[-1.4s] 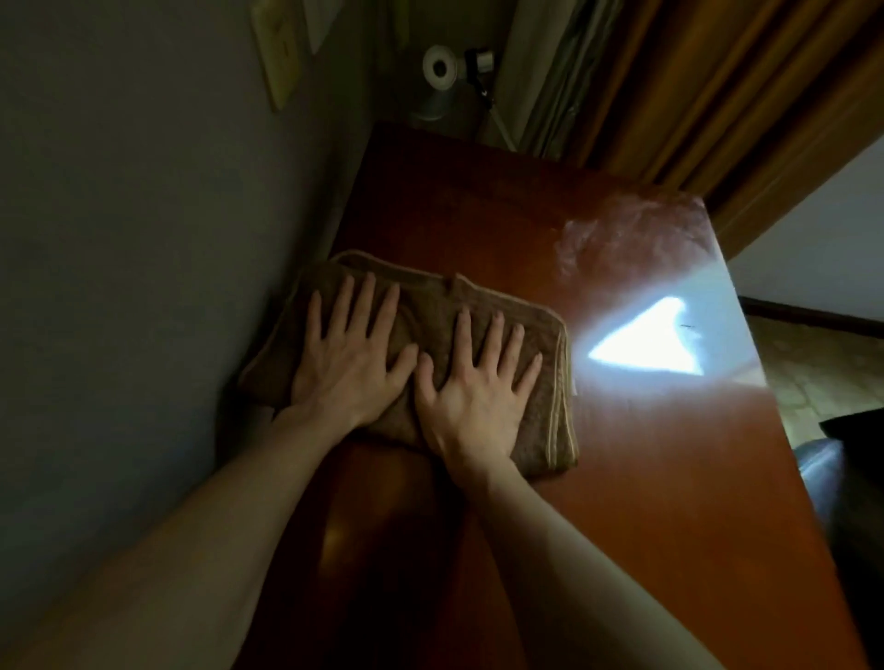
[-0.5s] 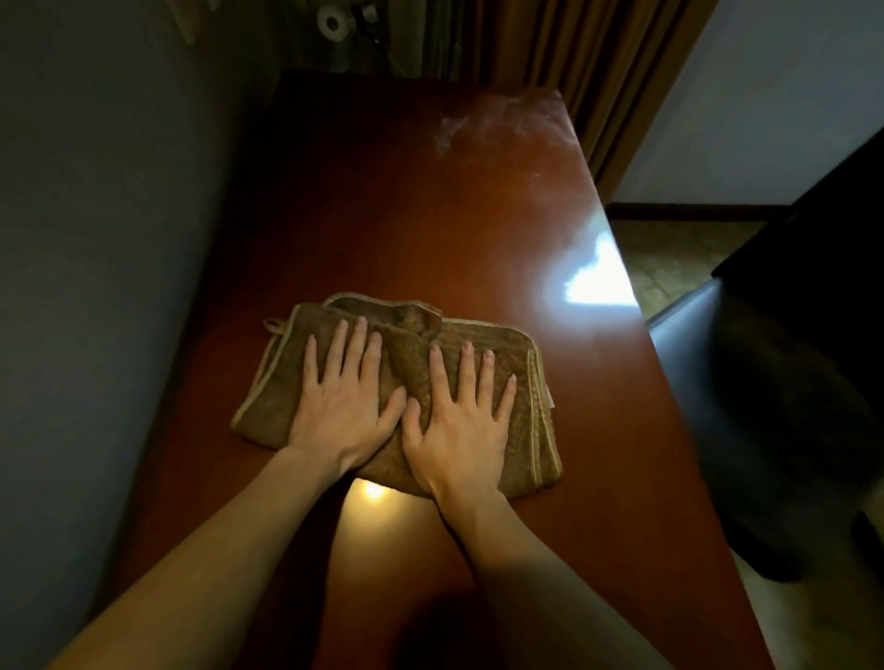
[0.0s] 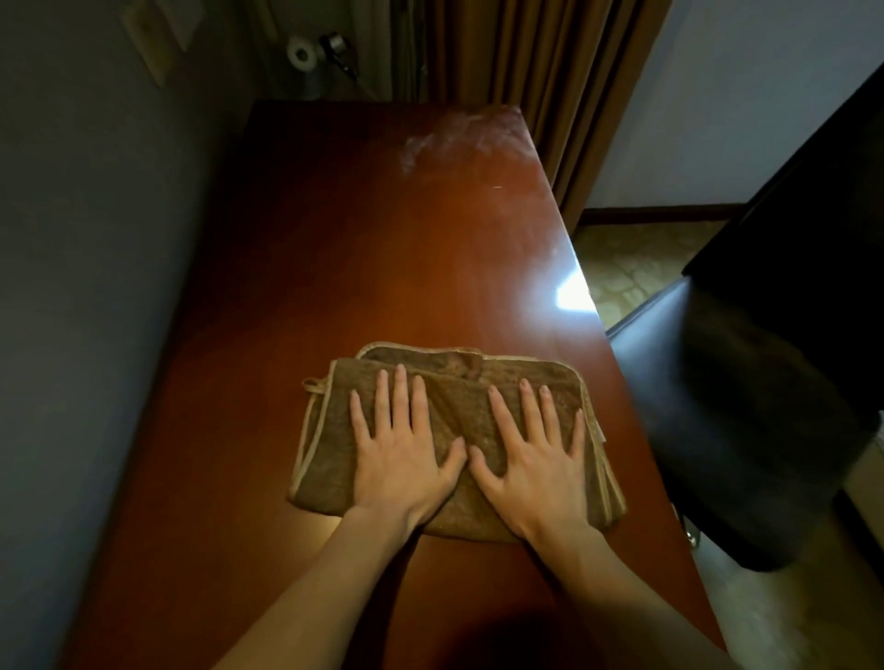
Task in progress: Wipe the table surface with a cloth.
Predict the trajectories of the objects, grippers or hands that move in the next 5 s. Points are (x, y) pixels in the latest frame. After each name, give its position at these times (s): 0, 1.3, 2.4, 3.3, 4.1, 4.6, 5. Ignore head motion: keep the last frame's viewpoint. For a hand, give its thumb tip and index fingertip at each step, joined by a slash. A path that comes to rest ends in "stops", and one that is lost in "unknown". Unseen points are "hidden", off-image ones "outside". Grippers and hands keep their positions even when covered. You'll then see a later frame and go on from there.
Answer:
brown cleaning cloth: (456, 439) (489, 247) (468, 183) (463, 162) (449, 137) stops
left hand: (463, 436)/(414, 375) (491, 231)/(452, 202) (472, 167)/(439, 144) (464, 144)/(432, 123) (452, 119)/(418, 104) stops
right hand: (475, 444)/(497, 384) (505, 238)/(512, 205) (483, 172)/(492, 150) (473, 149)/(484, 128) (459, 125)/(470, 106) stops

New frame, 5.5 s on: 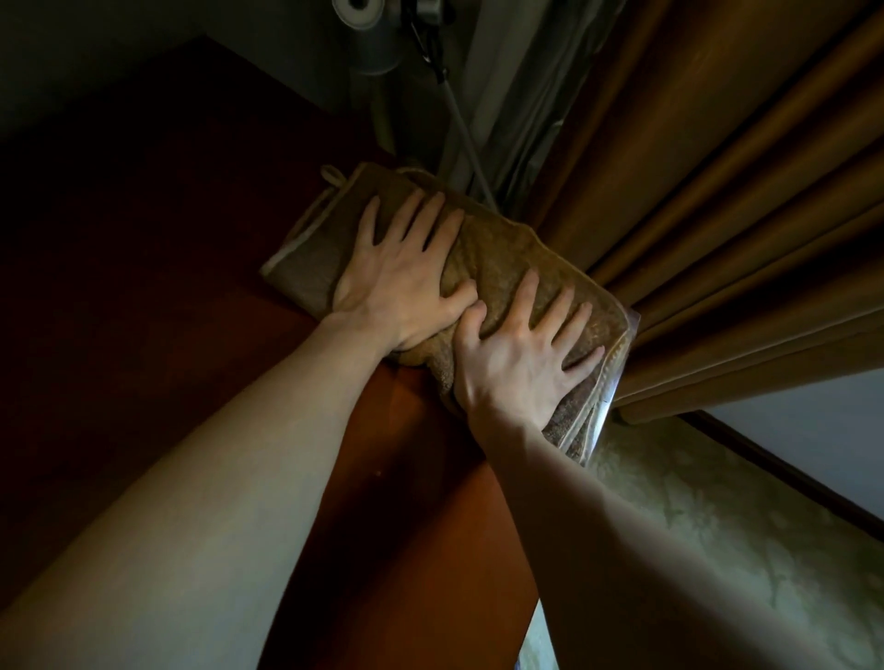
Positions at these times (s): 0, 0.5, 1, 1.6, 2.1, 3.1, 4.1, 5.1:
brown cleaning cloth: (467, 301) (466, 287) (465, 248) (463, 290) (437, 391) (409, 530) (493, 337) (439, 421)
left hand: (473, 282)/(454, 209) (477, 268)/(458, 194) (488, 228)/(468, 167) (480, 281)/(451, 202) (456, 386)/(425, 293) (445, 528)/(418, 412) (526, 334)/(500, 252) (464, 406)/(420, 321)
right hand: (482, 303)/(540, 269) (483, 290)/(539, 258) (493, 246)/(539, 218) (487, 294)/(526, 250) (464, 410)/(512, 349) (456, 551)/(532, 476) (533, 357)/(590, 306) (476, 436)/(529, 366)

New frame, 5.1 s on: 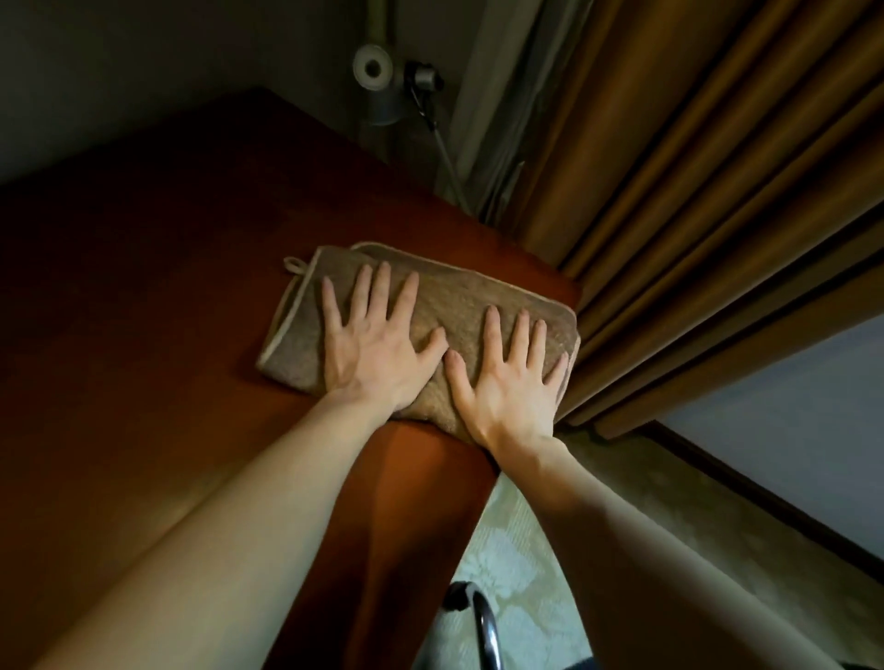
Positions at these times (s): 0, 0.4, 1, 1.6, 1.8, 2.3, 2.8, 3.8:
brown cleaning cloth: (425, 343) (337, 426) (324, 404) (325, 364) (321, 337) (308, 257) (300, 214) (258, 170)
left hand: (444, 324)/(413, 268) (339, 408)/(281, 340) (303, 429)/(294, 350) (307, 381)/(288, 307) (304, 350)/(282, 283) (298, 258)/(269, 205) (298, 214)/(265, 173) (279, 177)/(223, 141)
right hand: (453, 349)/(494, 306) (364, 424)/(408, 352) (347, 395)/(415, 341) (343, 354)/(401, 301) (330, 325)/(392, 276) (318, 246)/(369, 208) (305, 209)/(336, 171) (263, 128)/(262, 104)

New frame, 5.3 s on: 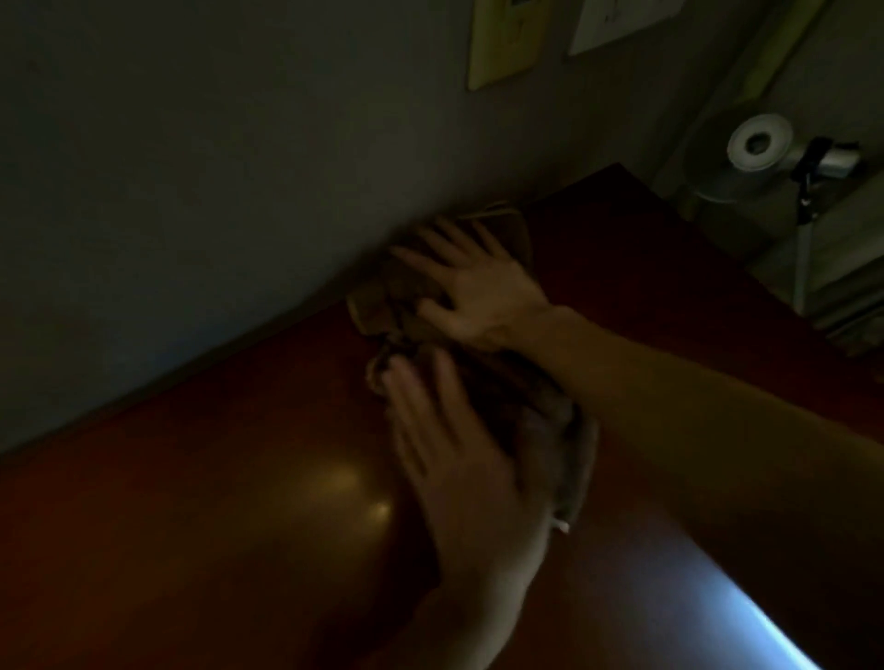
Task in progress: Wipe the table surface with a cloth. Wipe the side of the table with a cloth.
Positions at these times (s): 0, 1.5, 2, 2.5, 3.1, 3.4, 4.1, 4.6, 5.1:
brown cleaning cloth: (477, 359) outside outside outside hidden hidden outside hidden hidden
left hand: (532, 413)/(442, 356) outside outside outside unknown
right hand: (417, 303)/(398, 243) outside outside unknown

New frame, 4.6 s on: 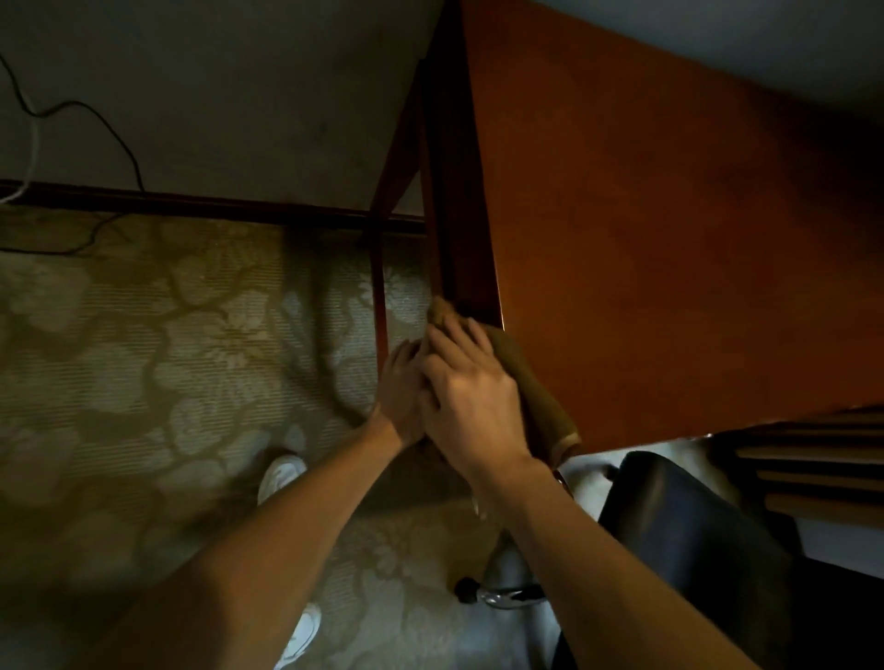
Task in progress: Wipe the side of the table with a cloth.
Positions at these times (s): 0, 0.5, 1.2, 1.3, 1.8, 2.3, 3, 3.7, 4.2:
brown cleaning cloth: (475, 401) (472, 548) (477, 553) (514, 600) (531, 532) (560, 478) (663, 452) (737, 461) (811, 419)

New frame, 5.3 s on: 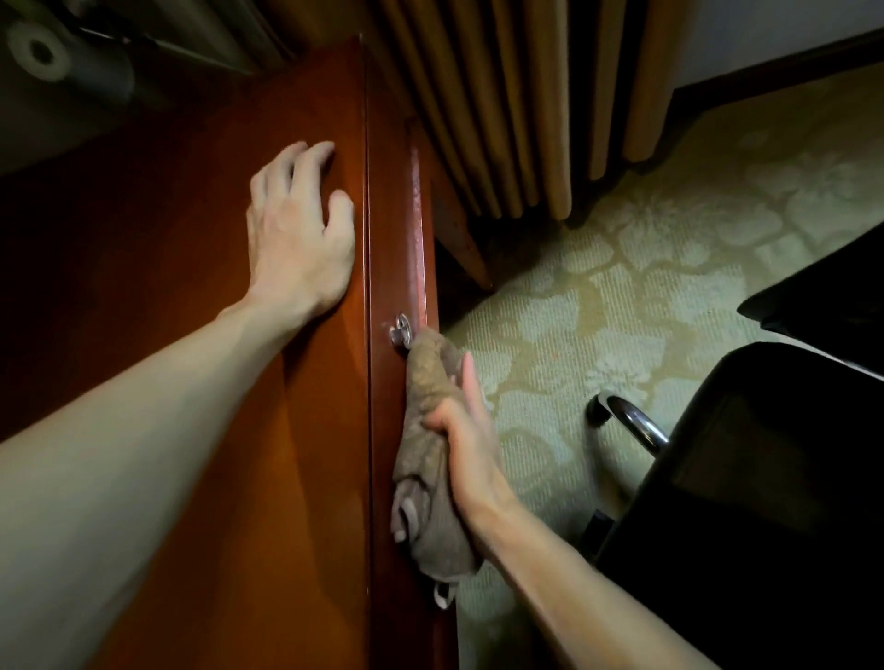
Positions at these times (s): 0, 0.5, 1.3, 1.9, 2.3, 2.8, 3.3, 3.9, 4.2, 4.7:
brown cleaning cloth: (431, 456) (427, 224) (431, 318) (393, 243) (411, 503) (403, 488) outside outside hidden hidden
left hand: (338, 187)/(324, 145) (325, 123)/(315, 87) (322, 118)/(315, 83) (324, 117)/(316, 77) (299, 116)/(295, 107) (326, 467)/(309, 404) outside/(437, 605) outside unknown
right hand: (419, 413)/(462, 343) (417, 165)/(445, 149) (425, 301)/(409, 245) (368, 251)/(393, 170) (408, 602)/(401, 465) (373, 487)/(405, 370) outside unknown

